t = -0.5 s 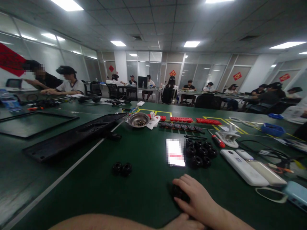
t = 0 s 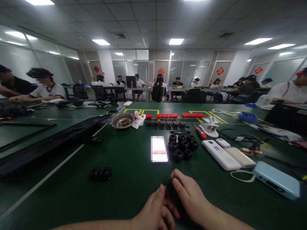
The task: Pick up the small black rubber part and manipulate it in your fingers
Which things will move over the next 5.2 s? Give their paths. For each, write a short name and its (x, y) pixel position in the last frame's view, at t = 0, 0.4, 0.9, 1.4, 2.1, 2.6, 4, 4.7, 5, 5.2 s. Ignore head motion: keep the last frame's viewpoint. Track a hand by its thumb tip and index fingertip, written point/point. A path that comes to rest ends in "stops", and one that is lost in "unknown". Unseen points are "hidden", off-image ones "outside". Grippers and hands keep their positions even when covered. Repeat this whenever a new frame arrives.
small black rubber wheel: (172, 188) (169, 190) (163, 173) (163, 175) (163, 176) (165, 180) (166, 182) stops
left hand: (161, 182)/(177, 197) (158, 178)/(166, 200) (163, 174)/(164, 174) (165, 176)/(166, 180) (159, 170)/(161, 175) (163, 177)/(163, 179) (166, 178)/(167, 182) (163, 171)/(164, 180) (162, 171)/(164, 179) (164, 173)/(165, 178)
right hand: (171, 178)/(173, 186) (161, 188)/(169, 192) (165, 169)/(169, 190) (163, 174)/(162, 185) (166, 178)/(166, 177) (167, 184)/(164, 181) (167, 188)/(166, 175) (167, 186)/(167, 178) (167, 189)/(165, 182) (168, 188)/(168, 182)

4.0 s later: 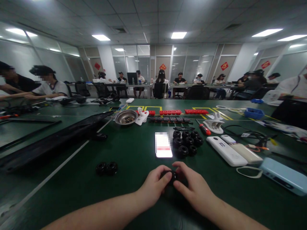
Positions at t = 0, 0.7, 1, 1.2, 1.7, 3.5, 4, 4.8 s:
small black rubber wheel: (171, 177) (169, 177) (168, 178) (171, 178) (169, 178) (172, 186) stops
left hand: (172, 172)/(172, 176) (168, 166)/(169, 174) (168, 166)/(170, 173) (170, 168)/(170, 173) (171, 170)/(170, 173) (175, 181)/(174, 179) stops
right hand: (173, 182)/(172, 170) (174, 180)/(173, 172) (173, 183)/(171, 176) (174, 182)/(174, 176) (172, 183)/(174, 181) unknown

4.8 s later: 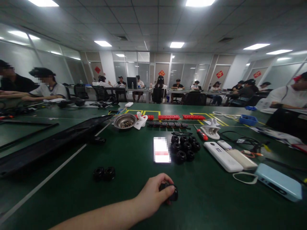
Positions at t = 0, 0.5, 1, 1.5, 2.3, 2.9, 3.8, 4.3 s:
small black rubber wheel: (170, 192) (170, 191) (170, 186) (169, 185) (169, 186) (170, 190) stops
left hand: (174, 187)/(173, 185) (174, 196)/(169, 176) (170, 181)/(169, 177) (173, 184)/(170, 178) (172, 182)/(169, 178) (177, 189)/(173, 182) (173, 183)/(172, 181) (172, 182)/(171, 179)

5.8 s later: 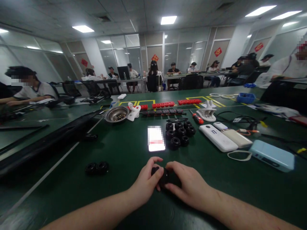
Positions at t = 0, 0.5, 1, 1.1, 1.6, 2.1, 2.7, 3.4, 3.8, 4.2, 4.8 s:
left hand: (162, 167)/(162, 162) (162, 169)/(162, 161) (162, 168)/(161, 161) (162, 167)/(161, 160) (163, 170)/(163, 163) (162, 171)/(162, 163) (162, 167)/(161, 160) (163, 179)/(162, 160) (161, 167)/(162, 163) stops
right hand: (170, 185)/(167, 173) (169, 183)/(166, 171) (168, 187)/(167, 176) (167, 187)/(168, 177) (168, 183)/(166, 172) (167, 182)/(165, 171) (167, 184)/(167, 175) (167, 175)/(172, 181) (167, 181)/(167, 175) (168, 185)/(165, 163) (169, 179)/(167, 168)

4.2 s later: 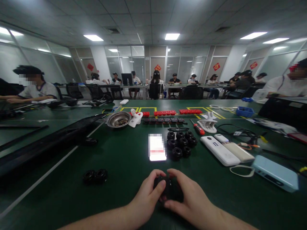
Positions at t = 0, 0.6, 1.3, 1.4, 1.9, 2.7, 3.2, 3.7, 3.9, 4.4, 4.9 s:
small black rubber wheel: (166, 187) (165, 184) (163, 177) (161, 172) (167, 173) (167, 174) (166, 175) stops
left hand: (165, 179)/(166, 178) (165, 178)/(167, 177) (165, 174)/(165, 171) (161, 168)/(163, 169) (164, 165)/(167, 170) (163, 166)/(166, 171) (165, 167)/(166, 171) (166, 169)/(168, 173) stops
right hand: (170, 199)/(167, 174) (172, 192)/(169, 180) (167, 172)/(169, 180) (164, 175)/(165, 173) (168, 176)/(169, 177) (170, 179)/(169, 171) (169, 180)/(169, 174) (169, 186)/(168, 173) (171, 174)/(172, 181) stops

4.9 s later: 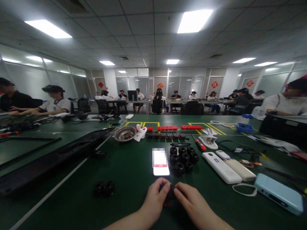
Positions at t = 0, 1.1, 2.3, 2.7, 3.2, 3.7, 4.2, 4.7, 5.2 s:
right hand: (173, 190)/(175, 198) (173, 194)/(174, 197) (174, 201)/(171, 189) (172, 199)/(172, 192) (174, 193)/(173, 192) (173, 196)/(172, 192) (174, 195)/(172, 192) (173, 195)/(171, 192) (173, 193)/(173, 194)

